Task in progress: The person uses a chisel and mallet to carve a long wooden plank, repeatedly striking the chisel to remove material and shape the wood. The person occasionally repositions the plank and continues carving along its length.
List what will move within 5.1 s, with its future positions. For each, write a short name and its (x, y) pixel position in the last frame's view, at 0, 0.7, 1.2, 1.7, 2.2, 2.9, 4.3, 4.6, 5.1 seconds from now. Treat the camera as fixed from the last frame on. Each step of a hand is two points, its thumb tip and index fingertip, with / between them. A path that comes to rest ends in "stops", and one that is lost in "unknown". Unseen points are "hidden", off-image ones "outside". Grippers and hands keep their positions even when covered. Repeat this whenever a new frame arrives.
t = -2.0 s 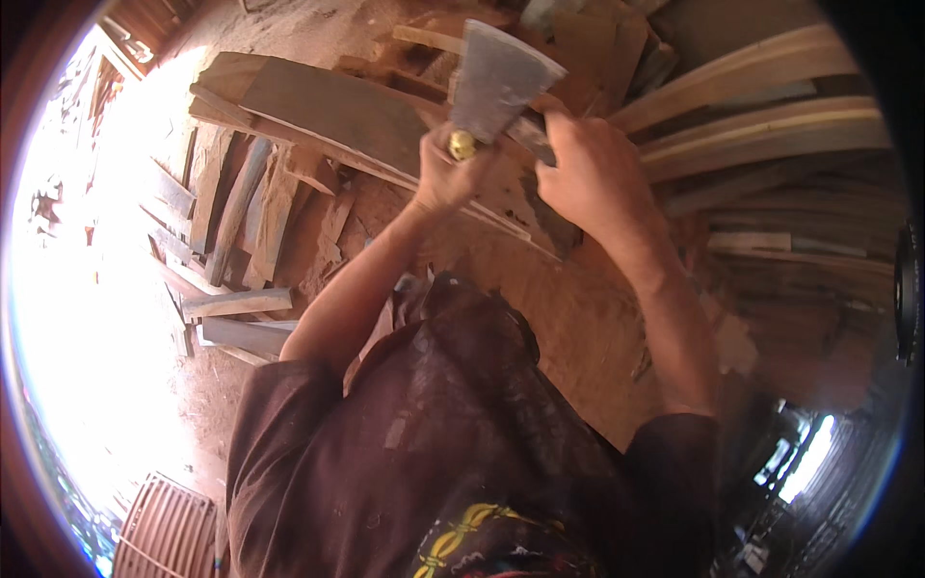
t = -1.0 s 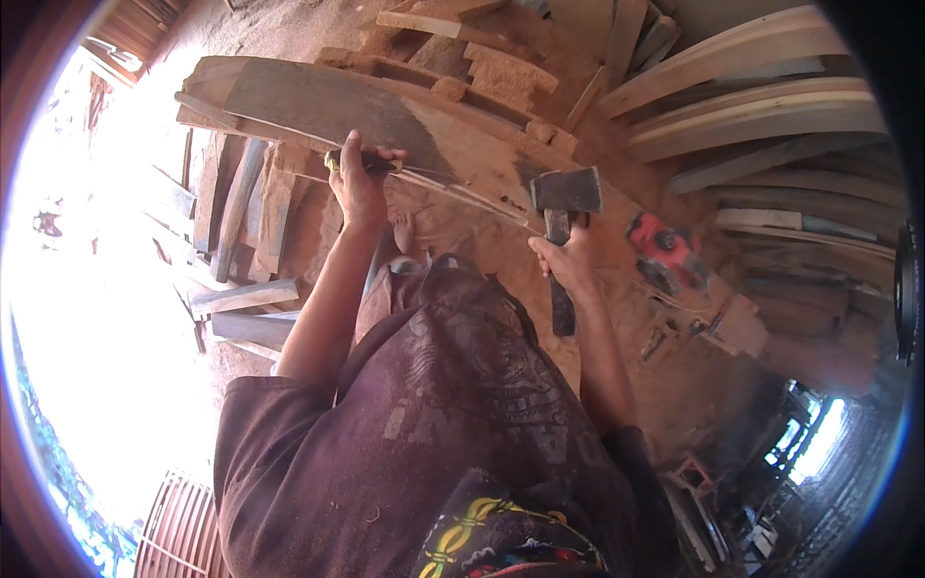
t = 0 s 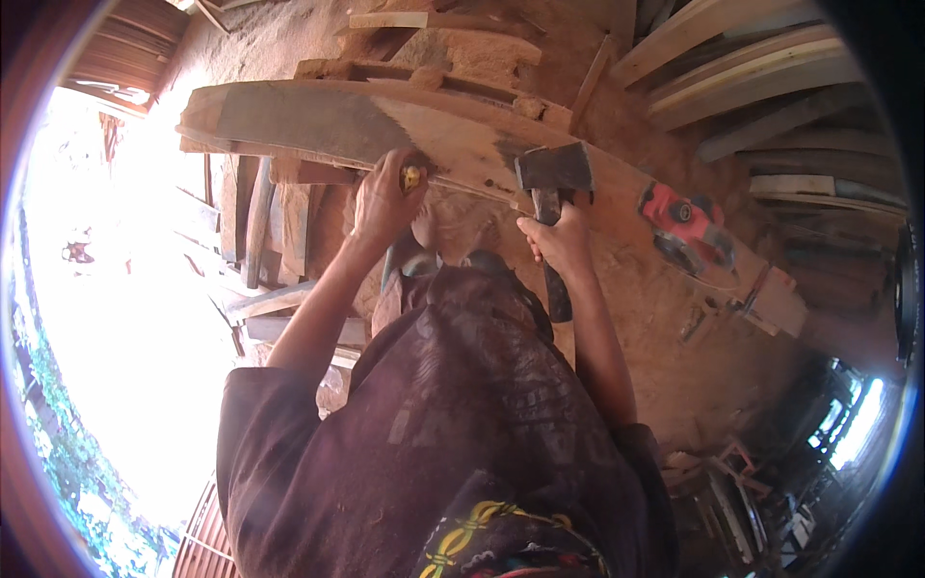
hatchet with dark handle: (549, 202) (548, 196) (554, 186) (562, 181) (605, 253) (611, 293) (542, 152) (616, 212) (615, 214)
chisel with yellow and black handle: (412, 176) (384, 208) (491, 223) (509, 202) (512, 204) (488, 219) (365, 174) (381, 211) (408, 173)
left hand: (426, 174)/(414, 148) (409, 199)/(388, 161) (547, 251)/(558, 236) (563, 226)/(547, 213) (554, 228)/(549, 211) (527, 250)/(526, 230) (343, 150)/(351, 161) (382, 180)/(385, 198) (423, 165)/(411, 159)
right hand: (523, 220)/(537, 221) (523, 213)/(537, 212) (539, 197)/(558, 176) (536, 211)/(541, 200) (577, 262)/(597, 256) (572, 302)/(585, 307) (537, 184)/(554, 169) (596, 216)/(610, 218) (597, 230)/(625, 217)

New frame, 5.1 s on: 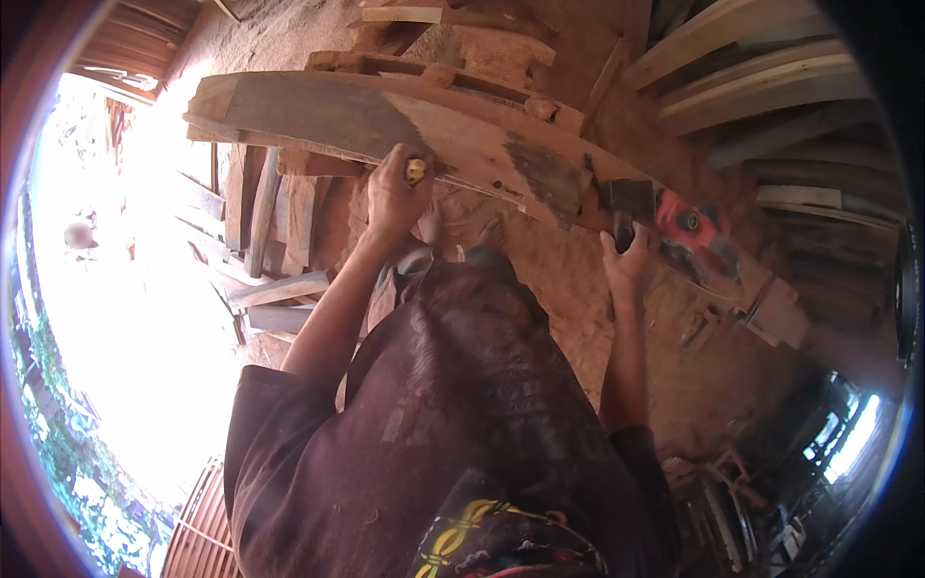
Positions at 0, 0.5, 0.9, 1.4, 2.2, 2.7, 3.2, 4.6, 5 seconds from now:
chisel with yellow and black handle: (416, 171) (421, 241) (422, 201) (433, 220) (419, 213) (420, 212) (402, 205) (352, 142) (350, 140)
dark-handled pliers: (588, 185) (588, 185) (593, 193) (602, 179) (624, 182) (472, 216) (449, 223) (448, 204) (451, 198)
left hand: (432, 163)/(420, 156) (457, 226)/(452, 167) (447, 203)/(437, 168) (479, 222)/(486, 182) (441, 207)/(436, 186) (458, 214)/(462, 203) (434, 205)/(430, 199) (374, 131)/(364, 135) (375, 128)/(359, 135)
right hand: (603, 234)/(632, 223) (589, 207)/(602, 172) (598, 198)/(598, 167) (601, 192)/(600, 168) (631, 190)/(629, 174) (498, 208)/(458, 210) (473, 215)/(452, 224) (465, 185)/(452, 203) (464, 179)/(450, 198)

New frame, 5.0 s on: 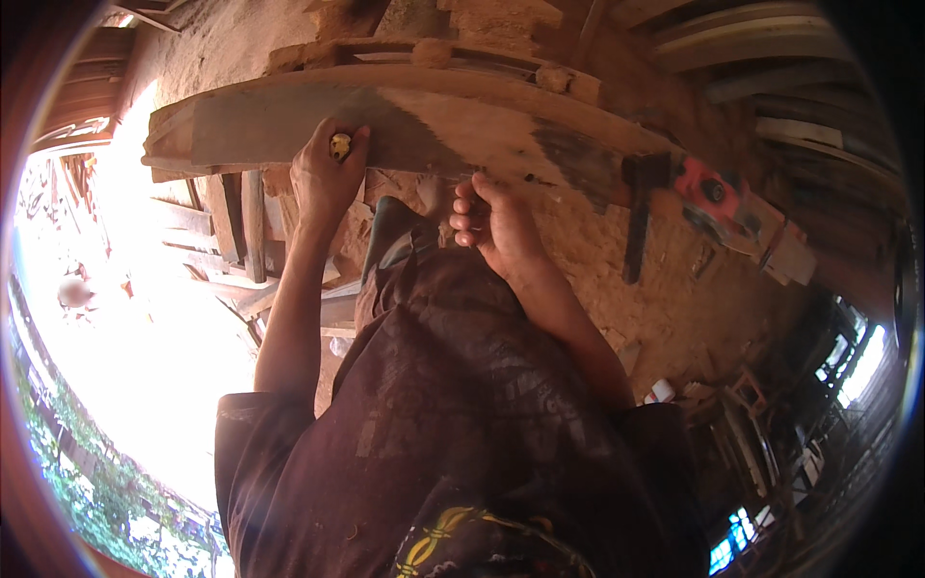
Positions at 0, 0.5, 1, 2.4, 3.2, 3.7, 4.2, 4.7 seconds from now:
chisel with yellow and black handle: (340, 144) (331, 143) (331, 141) (323, 136) (332, 134) stops
dark-handled pliers: (478, 207) (470, 191) (465, 189) (459, 196) (464, 203) (473, 212) (466, 210) (521, 235)
left hand: (367, 127)/(349, 136) (357, 127)/(341, 134) (357, 127)/(342, 130) (350, 122)/(332, 128) (358, 120)/(339, 126) stops
right hand: (479, 168)/(467, 191) (469, 184)/(459, 207) (461, 180)/(454, 204) (456, 176)/(443, 194) (464, 178)/(450, 202) (473, 175)/(458, 205) (467, 174)/(445, 200) (528, 213)/(509, 255)

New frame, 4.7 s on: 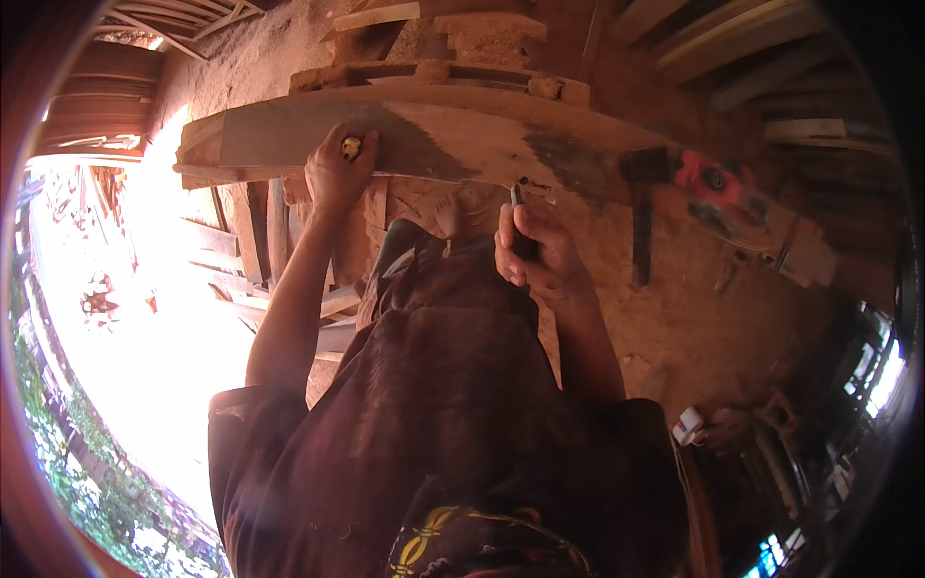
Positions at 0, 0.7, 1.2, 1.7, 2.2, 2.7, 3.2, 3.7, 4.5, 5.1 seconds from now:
hatchet with dark handle: (642, 199) (642, 199) (642, 199) (642, 199) (642, 199) (642, 199) (642, 199) (642, 199) (653, 198) (732, 225)
chisel with yellow and black handle: (350, 147) (376, 144) (365, 62) (362, 86) (364, 105) (382, 128) (406, 177) (431, 229) (586, 193) (613, 168)
dark-handled pliers: (520, 224) (622, 202) (642, 116) (656, 152) (665, 185) (664, 191) (628, 159) (596, 150) hidden hidden
curved gray-brown wooden plank: (410, 140) (429, 131) (450, 82) (443, 118) (431, 116) (435, 128) (431, 142) (421, 131) stops
left hand: (373, 134)/(359, 139) (383, 171)/(393, 96) (387, 85)/(381, 34) (377, 117)/(378, 66) (378, 148)/(377, 60) (398, 166)/(398, 74) (387, 169)/(381, 89) (448, 223)/(439, 207) (637, 212)/(636, 202) (657, 192)/(660, 168)
right hand: (526, 203)/(510, 244) (613, 193)/(605, 185) (633, 105)/(628, 117) (627, 123)/(615, 147) (655, 177)/(666, 172) (649, 186)/(664, 178) (622, 153)/(623, 137) (596, 147)/(602, 131) (626, 232)/(640, 216) (690, 239)/(694, 240)

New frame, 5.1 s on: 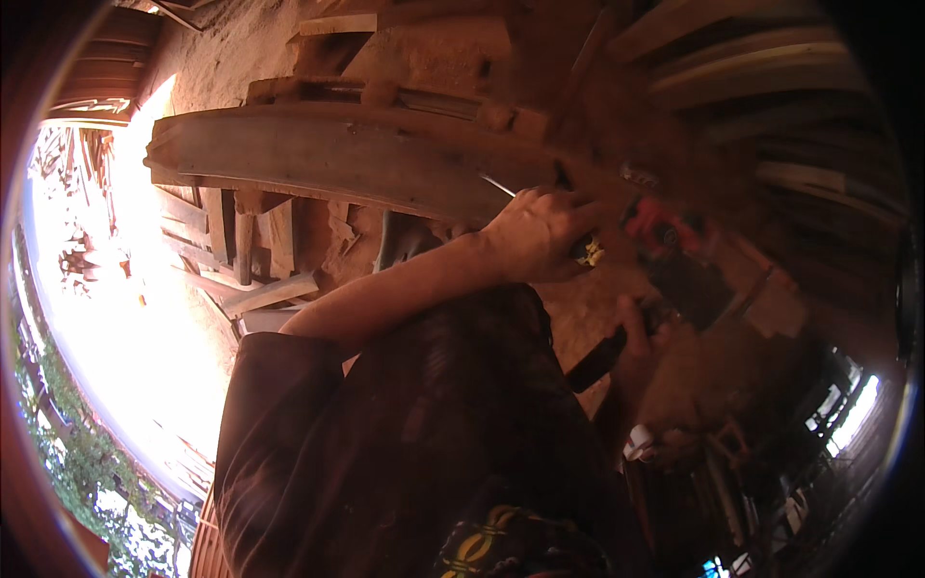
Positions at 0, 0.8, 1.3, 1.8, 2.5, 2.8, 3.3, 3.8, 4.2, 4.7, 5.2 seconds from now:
hatchet with dark handle: (662, 309) (700, 322) (691, 254) (668, 271) (680, 302) (676, 284) (664, 285) (664, 277) (670, 276) (672, 269) (493, 126)
chisel with yellow and black handle: (546, 221) (556, 198) (558, 180) (561, 181) (553, 205) (418, 127) (340, 75) (434, 113) (439, 128) (451, 142) (467, 131)
left hand: (591, 252)/(599, 229) (614, 240)/(618, 199) (616, 193)/(610, 176) (612, 215)/(609, 184) (590, 237)/(588, 213) (488, 119)/(462, 101) (399, 49)/(377, 83) (480, 79)/(460, 113) (491, 101)/(466, 136) (505, 113)/(475, 148) (505, 92)/(485, 114)
right hand: (624, 300)/(630, 300) (672, 295)/(671, 303) (656, 247)/(662, 247) (631, 266)/(641, 274) (643, 292)/(651, 298) (640, 267)/(646, 278) (626, 271)/(630, 284) (620, 263)/(629, 275) (621, 254)/(635, 262) (617, 244)/(635, 240) (539, 134)/(558, 99)

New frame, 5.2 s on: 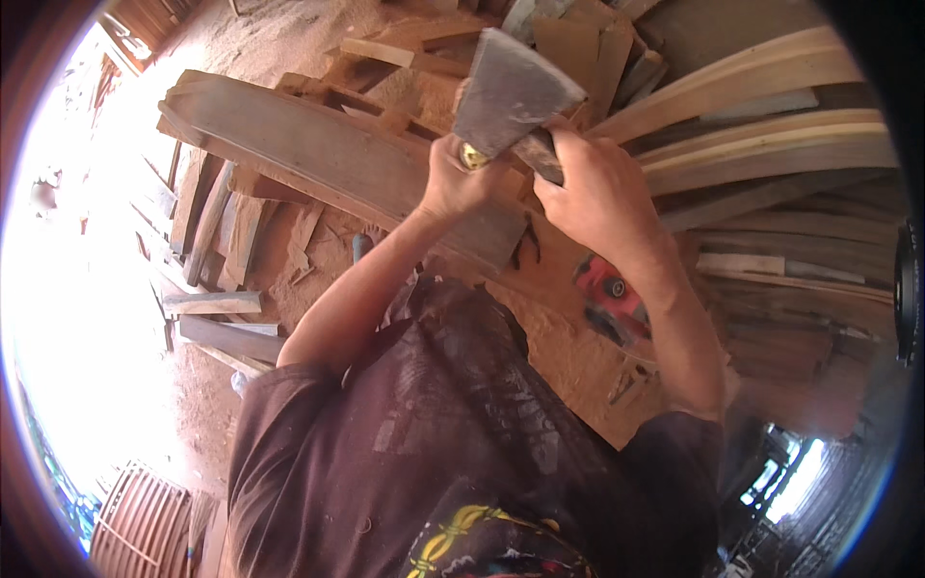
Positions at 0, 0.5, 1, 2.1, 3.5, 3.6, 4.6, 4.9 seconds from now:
hatchet with dark handle: (523, 124) (554, 124) (517, 251) (560, 284) stops
chisel with yellow and black handle: (473, 155) (463, 153) (378, 162) (467, 255) (358, 214) (360, 212) (438, 148) (426, 160)
curved gray-brown wooden plank: (347, 156) (347, 156) (347, 156) (392, 175) (363, 158) (364, 156) (373, 156) (373, 156)
left hand: (511, 129)/(490, 144) (504, 130)/(483, 148) (369, 125)/(371, 135) (479, 265)/(490, 239) (391, 240)/(422, 167) (390, 240)/(422, 167) (451, 104)/(437, 124) (436, 125)/(420, 147)
right hand: (535, 160)/(554, 137) (545, 162)/(562, 140) (494, 264)/(513, 240) (532, 293)/(541, 293) (494, 228)/(503, 214) (496, 227)/(506, 213) (536, 297)/(569, 291) (534, 296)/(556, 289)

